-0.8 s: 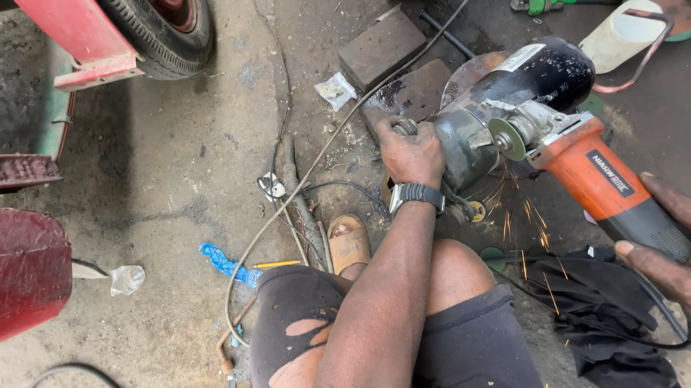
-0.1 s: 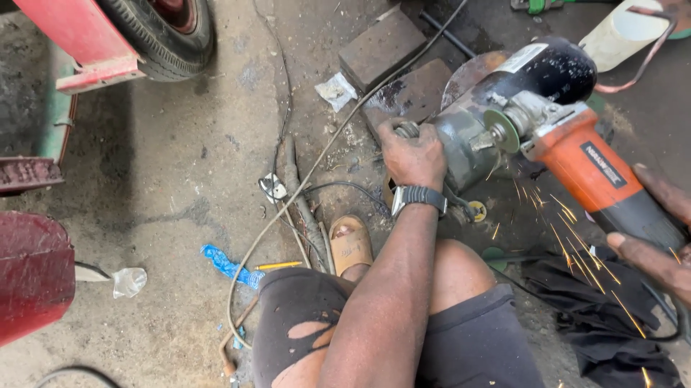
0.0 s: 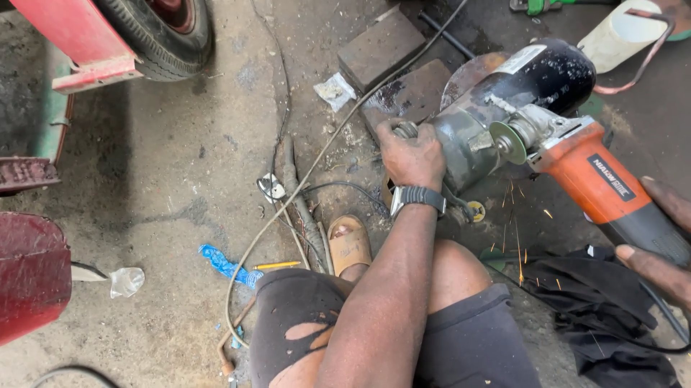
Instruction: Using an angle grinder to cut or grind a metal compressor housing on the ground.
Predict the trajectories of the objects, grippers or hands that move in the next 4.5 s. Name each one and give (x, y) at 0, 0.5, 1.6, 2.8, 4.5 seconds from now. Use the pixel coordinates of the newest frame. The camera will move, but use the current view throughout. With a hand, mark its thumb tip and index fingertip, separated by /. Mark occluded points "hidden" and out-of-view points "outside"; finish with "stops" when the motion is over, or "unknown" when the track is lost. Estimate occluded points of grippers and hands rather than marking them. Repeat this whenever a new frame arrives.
orange and black angle grinder: (594, 175) (592, 183) (592, 183) (585, 159) outside
left hand: (421, 129)/(406, 125) (421, 128)/(405, 122) (420, 129)/(405, 122) (420, 131)/(404, 125) (443, 112)/(402, 103)
right hand: (619, 251)/(648, 177) (619, 256)/(645, 189) (621, 255)/(647, 187) (620, 235)/(644, 163) outside

